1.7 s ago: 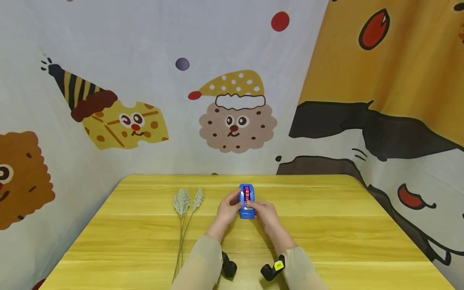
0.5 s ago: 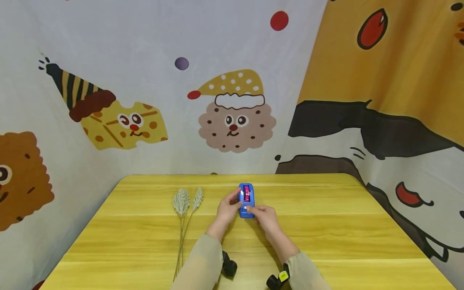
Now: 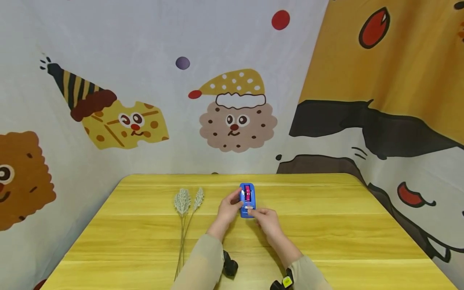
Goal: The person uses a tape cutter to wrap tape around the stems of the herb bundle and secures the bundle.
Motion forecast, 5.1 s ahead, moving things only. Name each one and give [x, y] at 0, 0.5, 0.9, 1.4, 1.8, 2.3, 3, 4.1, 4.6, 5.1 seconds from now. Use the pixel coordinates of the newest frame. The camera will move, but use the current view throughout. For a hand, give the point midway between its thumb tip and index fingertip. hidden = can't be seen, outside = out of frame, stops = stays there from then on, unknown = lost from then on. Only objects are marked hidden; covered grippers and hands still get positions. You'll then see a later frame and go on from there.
strip of clear tape: [249, 205] [249, 209] [250, 212] [250, 215] [250, 218] [250, 221] [251, 224] stops
left hand: [243, 196] [243, 196] [243, 196] [243, 196] [243, 196] [243, 196] [243, 196] [234, 195] [186, 212] [180, 245]
right hand: [250, 214] [251, 220] [252, 224] [253, 228] [254, 233] [253, 239] [253, 243] stops

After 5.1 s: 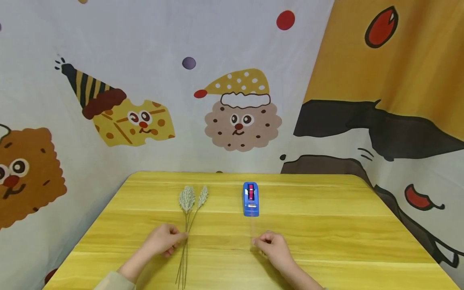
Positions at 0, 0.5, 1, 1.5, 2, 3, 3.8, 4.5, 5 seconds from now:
dried pale green herb bundle: [188, 222] [188, 222] [187, 222] [184, 221] [182, 220] [189, 226] [253, 240] [275, 227] [274, 229]
strip of clear tape: [252, 224] [252, 224] [252, 224] [253, 224] [252, 224] [252, 210] [251, 207] [251, 219] [252, 221]
left hand: [184, 240] [186, 245] [184, 245] [183, 241] [180, 241] [160, 234] [227, 244] [247, 234] [246, 235]
right hand: [255, 245] [255, 244] [255, 245] [255, 244] [255, 243] [255, 224] [252, 216] [251, 233] [251, 238]

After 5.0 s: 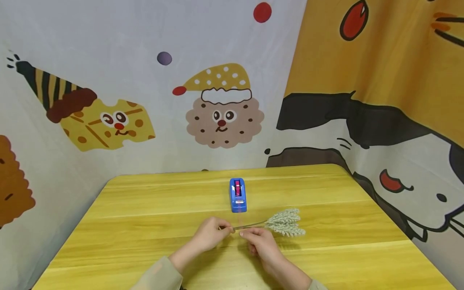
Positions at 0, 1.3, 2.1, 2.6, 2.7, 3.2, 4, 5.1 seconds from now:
right hand: [240, 235] [239, 232] [241, 231] [240, 232] [239, 232] [240, 231] [255, 216] [253, 235]

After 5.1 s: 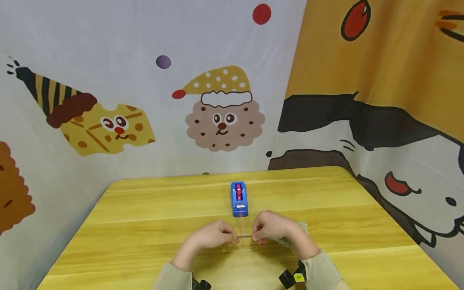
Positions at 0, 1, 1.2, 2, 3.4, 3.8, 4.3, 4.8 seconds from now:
dried pale green herb bundle: [267, 235] [271, 230] stops
right hand: [255, 241] [253, 237] [253, 236] [251, 236] stops

